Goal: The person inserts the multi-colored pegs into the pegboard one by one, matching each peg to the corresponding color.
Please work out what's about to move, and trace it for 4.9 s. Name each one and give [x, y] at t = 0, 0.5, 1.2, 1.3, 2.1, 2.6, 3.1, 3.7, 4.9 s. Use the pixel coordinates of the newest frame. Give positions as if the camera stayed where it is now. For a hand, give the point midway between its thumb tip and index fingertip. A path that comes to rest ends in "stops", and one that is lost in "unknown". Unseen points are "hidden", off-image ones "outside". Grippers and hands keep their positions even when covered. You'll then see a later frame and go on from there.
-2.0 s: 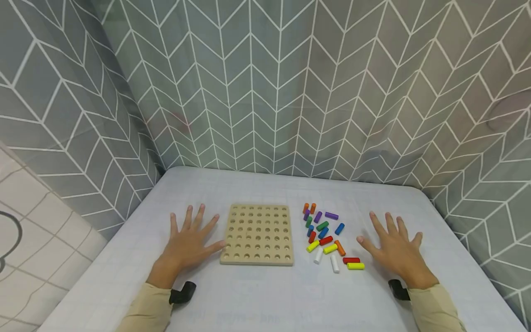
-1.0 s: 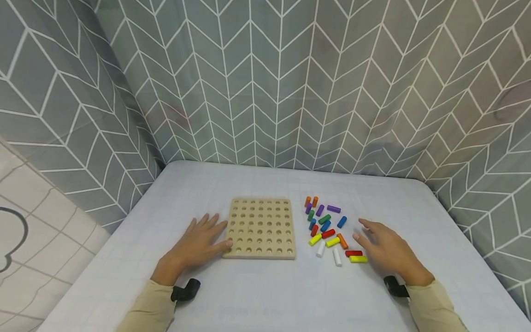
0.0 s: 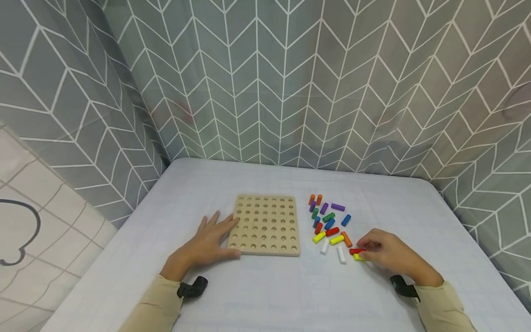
yellow peg: [360, 257] [362, 256] [360, 254] [360, 252] [358, 226] [347, 211] [334, 199] [321, 190] [302, 184]
right hand: [359, 254] [363, 262] [360, 259] [361, 257] [358, 229] [347, 211] [334, 197] [320, 188] [300, 181]

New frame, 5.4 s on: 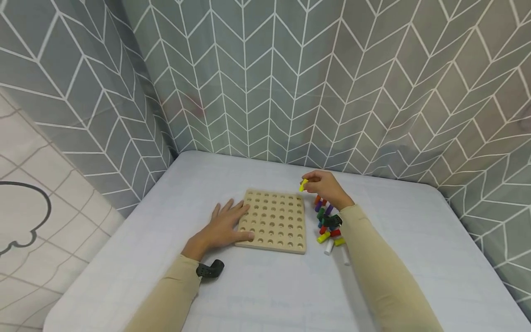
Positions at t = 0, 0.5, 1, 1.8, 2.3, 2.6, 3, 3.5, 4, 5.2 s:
yellow peg: [304, 184] [302, 191] [301, 193] stops
right hand: [302, 182] [300, 190] [298, 191] [298, 193] [298, 194] [299, 192] [310, 186] [328, 199] [342, 215] [359, 242]

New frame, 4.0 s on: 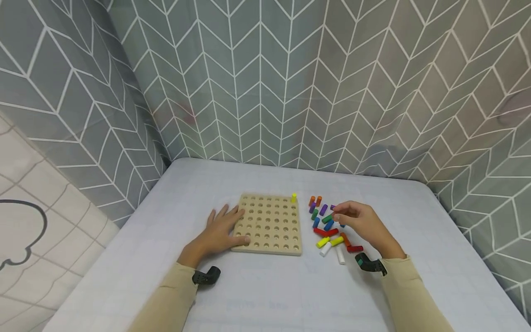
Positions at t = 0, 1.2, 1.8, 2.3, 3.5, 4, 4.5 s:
red peg: [355, 249] [355, 249] [355, 249] [350, 247] [351, 233] [347, 223] [335, 213]
right hand: [334, 215] [352, 240] [350, 248] [350, 251] [350, 228] [346, 217] [336, 208]

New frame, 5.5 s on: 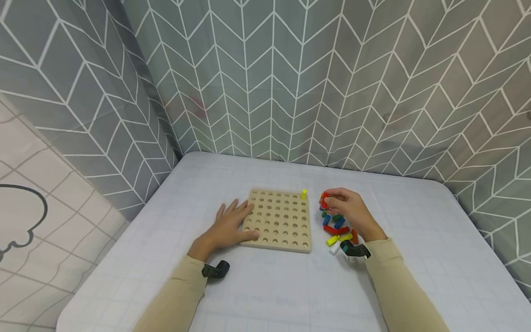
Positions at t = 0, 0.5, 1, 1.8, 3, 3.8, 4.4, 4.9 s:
red peg: [324, 199] [319, 196] [315, 196] [309, 197] [305, 200] stops
right hand: [325, 196] [318, 192] [315, 192] [306, 196] [304, 199] [317, 196] [340, 209] [349, 226]

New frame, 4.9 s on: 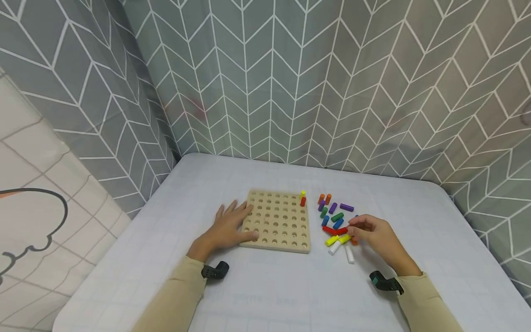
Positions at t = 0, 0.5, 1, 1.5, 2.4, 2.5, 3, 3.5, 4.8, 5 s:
white peg: [349, 255] [349, 255] [349, 255] [349, 253] [348, 244] [346, 240] [337, 223] [321, 209] [308, 206] [307, 207]
right hand: [348, 227] [351, 239] [348, 250] [345, 254] [345, 246] [345, 243] [334, 222] [319, 207] [307, 205] [308, 206]

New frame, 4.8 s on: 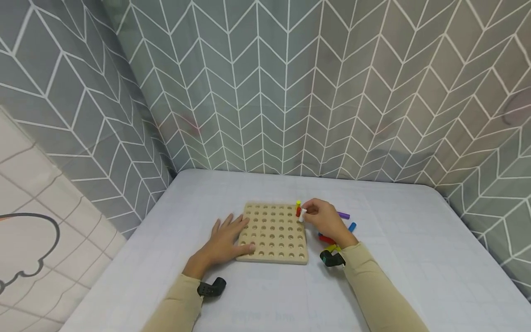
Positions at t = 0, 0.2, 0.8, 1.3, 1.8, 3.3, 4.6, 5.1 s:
right hand: [302, 214] [302, 215] [300, 215] [299, 216] [299, 218] [350, 230] [349, 242] [346, 246]

